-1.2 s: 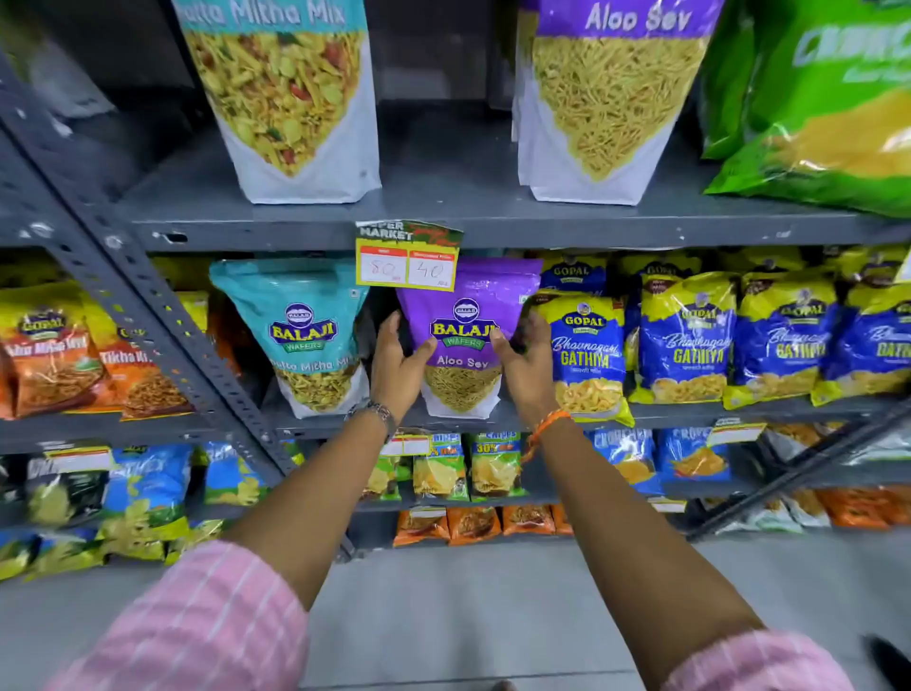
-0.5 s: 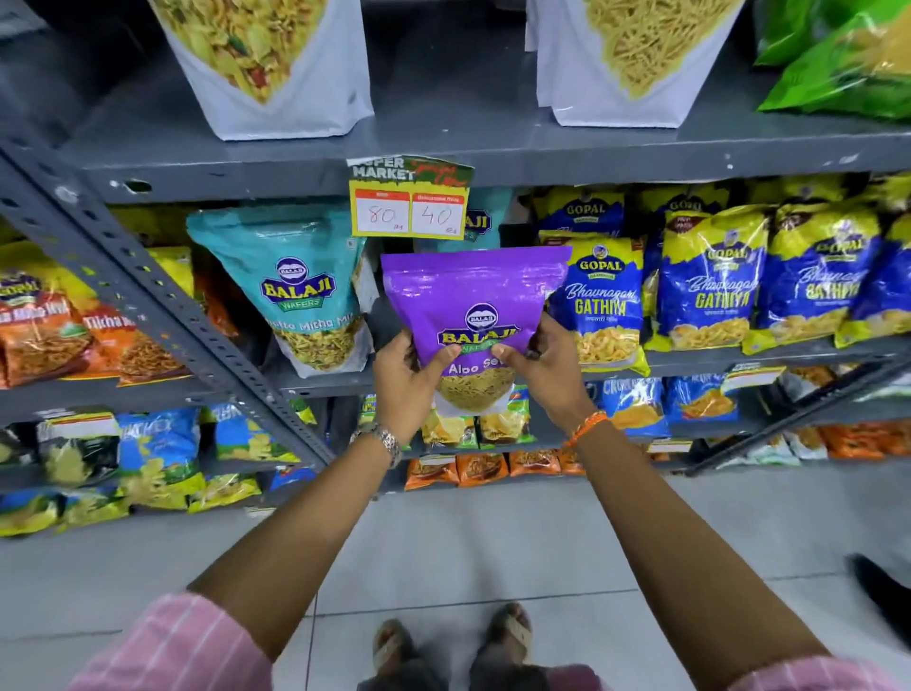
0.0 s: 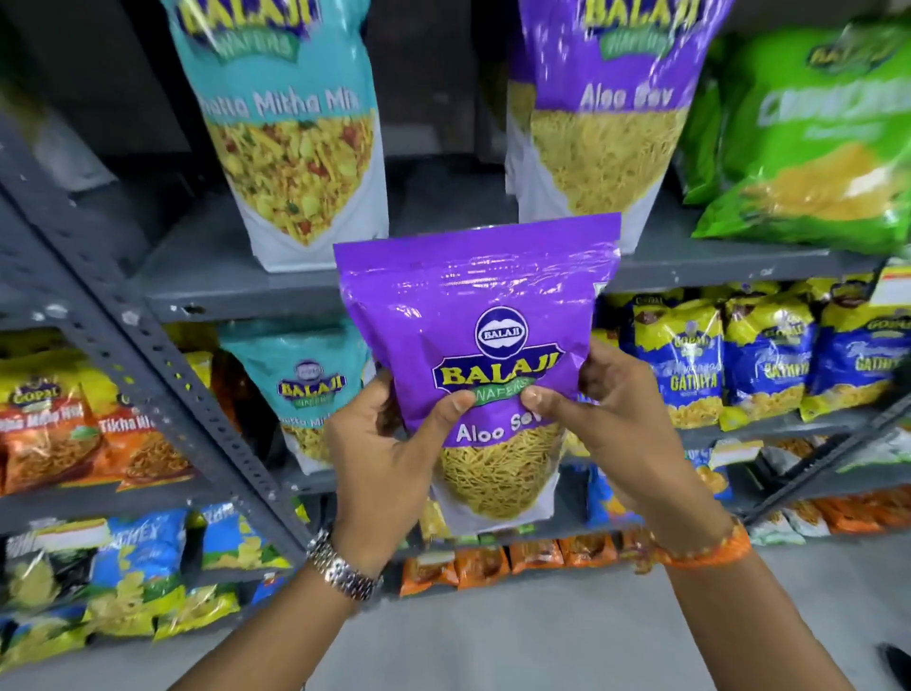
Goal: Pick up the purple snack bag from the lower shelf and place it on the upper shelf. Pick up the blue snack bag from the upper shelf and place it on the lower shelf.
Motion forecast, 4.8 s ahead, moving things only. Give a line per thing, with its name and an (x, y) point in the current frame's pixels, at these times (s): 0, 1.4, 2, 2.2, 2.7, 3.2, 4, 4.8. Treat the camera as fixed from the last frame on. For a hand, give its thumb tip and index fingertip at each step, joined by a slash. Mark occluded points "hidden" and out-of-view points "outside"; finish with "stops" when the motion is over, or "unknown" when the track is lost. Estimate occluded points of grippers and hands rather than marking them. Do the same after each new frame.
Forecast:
purple Balaji Aloo Sev bag: (487, 373) (447, 86) stops
teal Balaji Khatta Mitha Mix bag: (285, 111) (285, 111) (236, 120) (204, 129) (95, 166) (366, 457) (466, 384) (458, 382)
left hand: (465, 396)/(443, 375) (253, 156)/(171, 104) (262, 234)/(191, 161) (238, 235)/(152, 171) (152, 313)/(36, 222) (361, 564)/(313, 486) (469, 434)/(430, 393) (443, 439)/(419, 402)
right hand: (523, 401)/(531, 356) (398, 140)/(420, 71) (299, 218)/(321, 148) (261, 222)/(292, 150) (237, 283)/(220, 180) (396, 541)/(409, 466) (492, 429)/(503, 390) (481, 433)/(492, 394)

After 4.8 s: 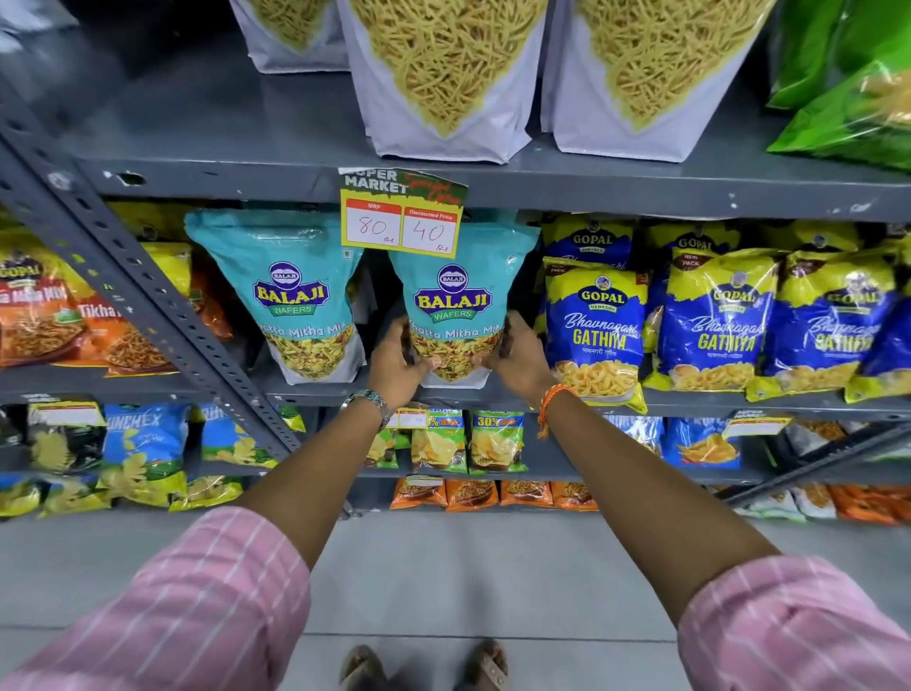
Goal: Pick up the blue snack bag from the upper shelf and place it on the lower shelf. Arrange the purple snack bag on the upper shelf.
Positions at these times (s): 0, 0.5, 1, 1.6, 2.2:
purple Balaji Aloo Sev bag: (444, 60) (444, 60) (444, 60) outside outside
left hand: (433, 363)/(412, 320) (400, 363)/(384, 327) (346, 155)/(307, 78) (363, 52)/(347, 2) (177, 42)/outside
right hand: (474, 361)/(493, 321) (523, 346)/(548, 308) (482, 110)/(546, 43) (413, 35)/outside (239, 44)/(288, 9)

